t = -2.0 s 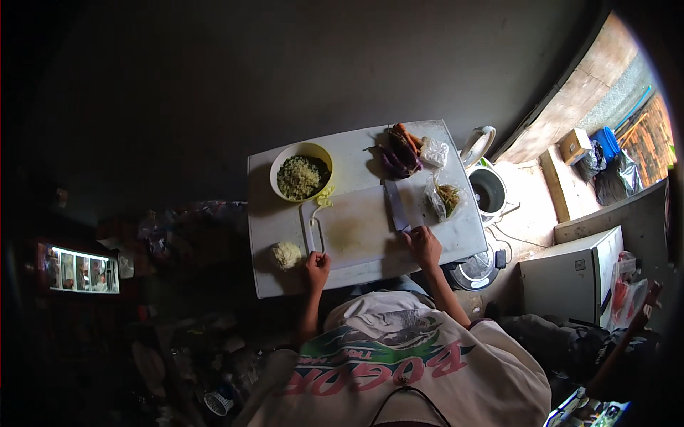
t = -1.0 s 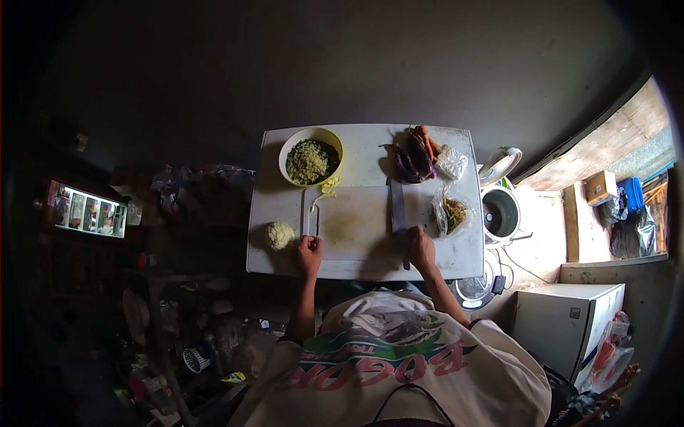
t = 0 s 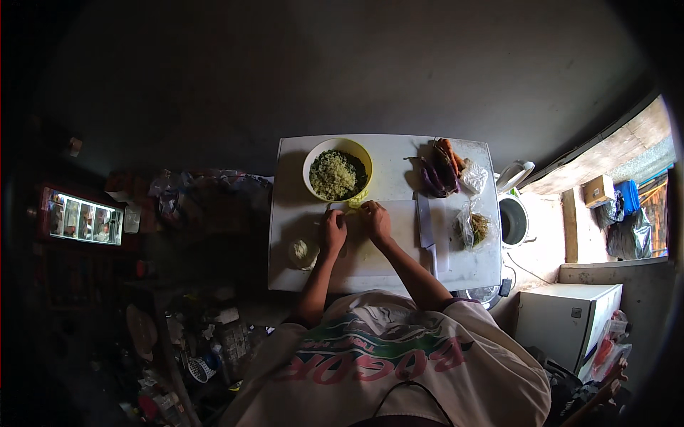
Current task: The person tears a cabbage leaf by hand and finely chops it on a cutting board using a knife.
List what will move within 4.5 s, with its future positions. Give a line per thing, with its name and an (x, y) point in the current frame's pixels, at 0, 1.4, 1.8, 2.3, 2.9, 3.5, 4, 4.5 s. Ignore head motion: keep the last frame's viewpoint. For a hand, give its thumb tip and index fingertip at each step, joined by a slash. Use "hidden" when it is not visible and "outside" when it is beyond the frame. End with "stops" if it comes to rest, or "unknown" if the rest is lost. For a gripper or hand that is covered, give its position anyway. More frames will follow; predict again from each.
pale green cabbage leaf: (356, 203) (380, 246) (382, 243) (384, 243) (383, 242) (383, 242) (385, 248) (385, 248)
left hand: (342, 218)/(341, 213) (375, 239)/(379, 238) (375, 238)/(377, 236) (381, 236)/(380, 237) (377, 237)/(379, 233) (377, 236)/(375, 224) stops
right hand: (362, 209)/(364, 207) (386, 242)/(382, 235) (392, 236)/(390, 230) (390, 239)/(386, 234) stops

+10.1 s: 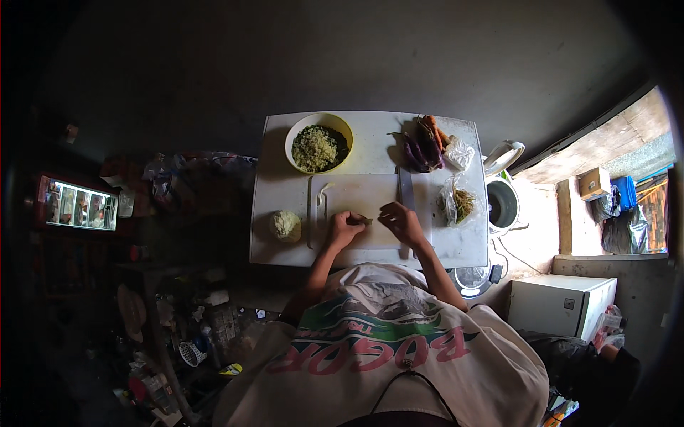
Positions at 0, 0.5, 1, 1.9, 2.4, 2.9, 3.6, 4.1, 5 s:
kitchen knife with wooden handle: (407, 199) (407, 204) (384, 214) (369, 218) (377, 223) (379, 227) (369, 220) (370, 218) (363, 218)
right hand: (380, 222)/(381, 215) (407, 228)/(414, 218) (400, 240)/(398, 221) (395, 248)/(383, 224) (402, 252)/(390, 229) (405, 257)/(392, 232) (395, 250)/(384, 228) stops

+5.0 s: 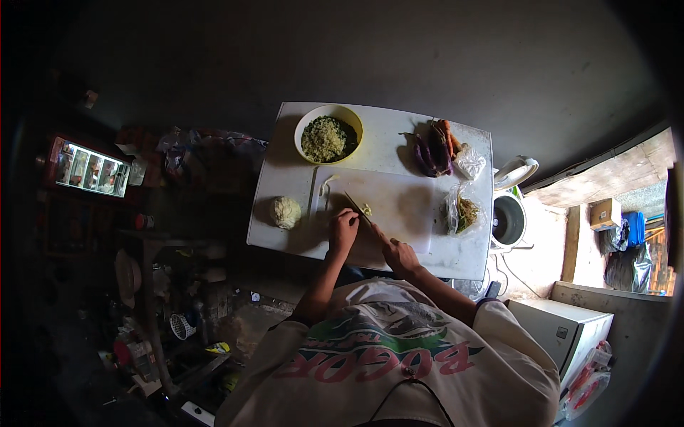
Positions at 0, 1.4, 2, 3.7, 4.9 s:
kitchen knife with wooden handle: (362, 215) (374, 228) (367, 219) (370, 217) (357, 214)

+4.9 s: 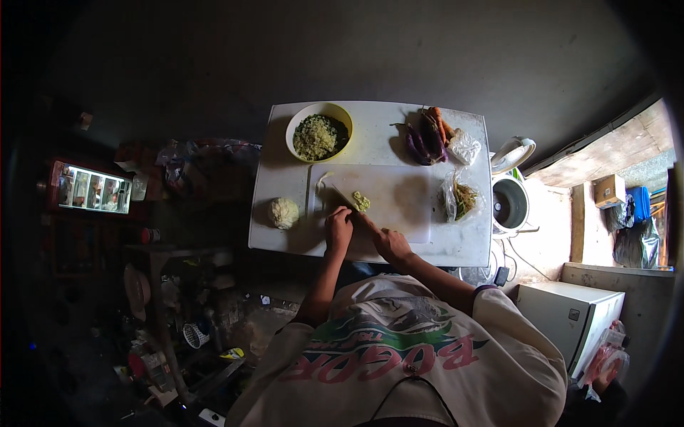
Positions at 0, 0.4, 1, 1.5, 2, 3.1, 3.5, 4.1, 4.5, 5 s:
kitchen knife with wooden handle: (354, 208) (364, 213) (364, 220) (355, 212) (364, 216) (355, 212) (363, 213) (374, 220) stops
right hand: (378, 240)/(368, 215) (390, 245)/(378, 220) (389, 255)/(376, 226) (378, 243)/(369, 219) (388, 248)/(376, 221) (380, 243)/(369, 217) (388, 245)/(377, 219) (402, 251)/(390, 224) stops

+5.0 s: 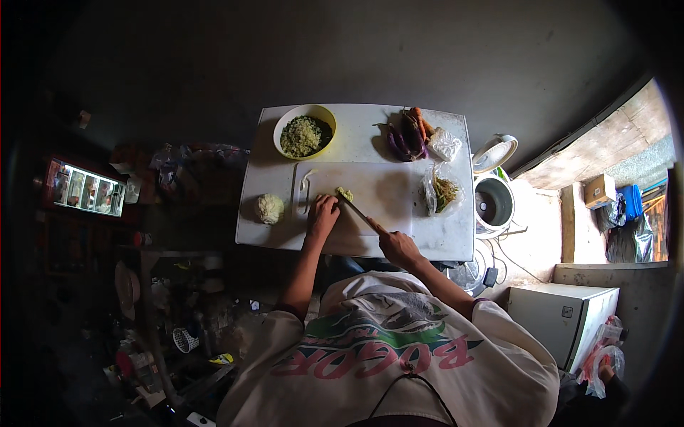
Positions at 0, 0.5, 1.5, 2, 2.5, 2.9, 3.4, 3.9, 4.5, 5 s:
pale green cabbage leaf: (343, 196) (341, 196) (340, 196) (341, 195) (342, 197) (342, 197) (340, 198) (329, 210) (345, 206) (352, 202)
kitchen knife with wooden handle: (359, 213) (354, 218) (348, 216) (345, 209) (352, 221) (344, 213) (366, 206) (341, 197) (353, 196) (367, 212)
left hand: (336, 207)/(335, 201) (334, 212)/(333, 206) (333, 211)/(333, 205) (333, 212)/(334, 207) (335, 215)/(333, 208) (334, 215)/(333, 209) (338, 213)/(335, 209) (331, 217)/(328, 211) (347, 208)/(344, 205) (352, 208)/(352, 205)
right hand: (384, 242)/(372, 217) (377, 248)/(365, 220) (371, 245)/(359, 218) (367, 237)/(356, 213) (375, 247)/(361, 222) (368, 240)/(356, 216) (383, 237)/(377, 212) (351, 233)/(352, 203) (368, 228)/(365, 202) (390, 247)/(381, 220)

